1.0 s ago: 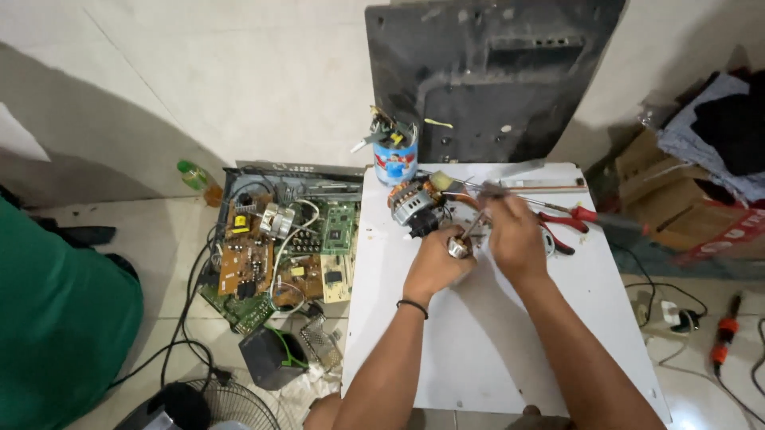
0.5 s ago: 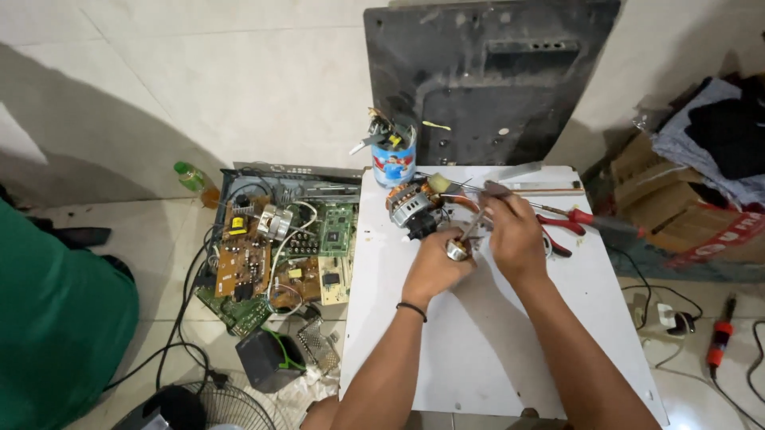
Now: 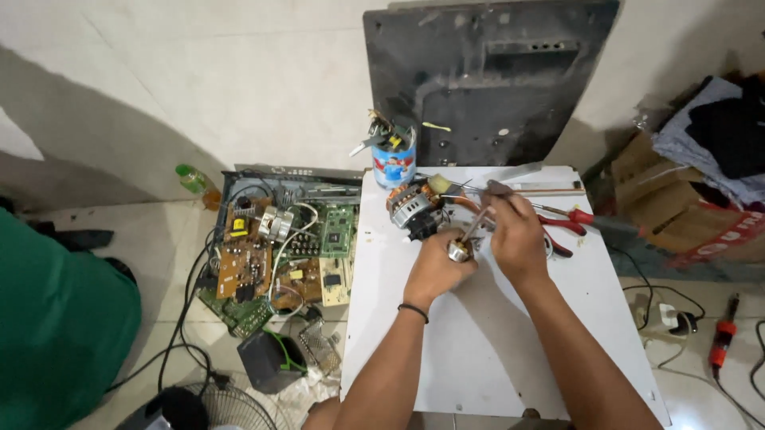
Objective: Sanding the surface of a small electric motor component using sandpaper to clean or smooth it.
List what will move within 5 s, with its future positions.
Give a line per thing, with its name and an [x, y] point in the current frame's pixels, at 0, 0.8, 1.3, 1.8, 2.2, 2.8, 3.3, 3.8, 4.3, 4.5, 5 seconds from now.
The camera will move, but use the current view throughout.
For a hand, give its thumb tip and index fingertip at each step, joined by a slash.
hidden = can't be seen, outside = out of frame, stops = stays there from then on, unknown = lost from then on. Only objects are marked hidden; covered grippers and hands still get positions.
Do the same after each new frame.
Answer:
small piece of dark sandpaper: [497, 191] [496, 193] [496, 194] [493, 193] [474, 221] [489, 204] [490, 204] [490, 201] [502, 194] [486, 200] [481, 208]
right hand: [489, 219]/[477, 215] [479, 216]/[469, 210] [483, 217]/[475, 211] [482, 216]/[475, 211] [476, 239]/[458, 234] [484, 218]/[479, 211] [486, 222]/[482, 213] [484, 219]/[478, 215] [487, 219]/[480, 210] [485, 226]/[479, 217] [481, 231]/[472, 227]

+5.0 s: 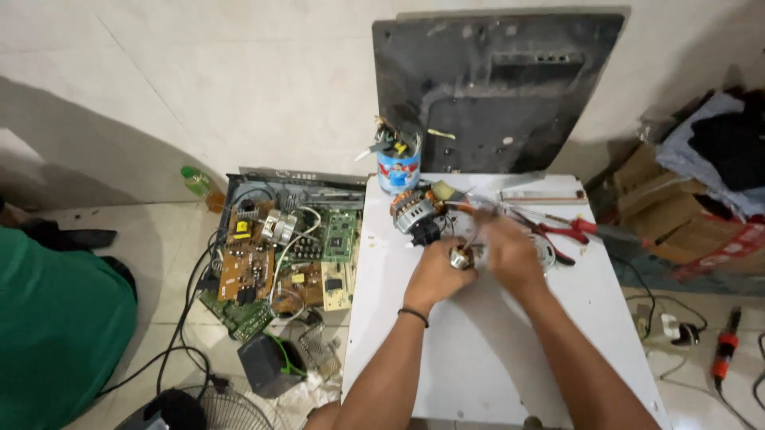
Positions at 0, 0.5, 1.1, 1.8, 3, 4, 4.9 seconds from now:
small piece of dark sandpaper: [483, 216] [480, 221] [505, 204] [479, 221] [480, 224] [482, 216] [493, 205]
right hand: [482, 239]/[473, 235] [478, 240]/[470, 234] [492, 233]/[488, 228] [477, 237]/[471, 236] [485, 238]/[476, 239] [484, 233]/[478, 228] [497, 241]/[484, 229]

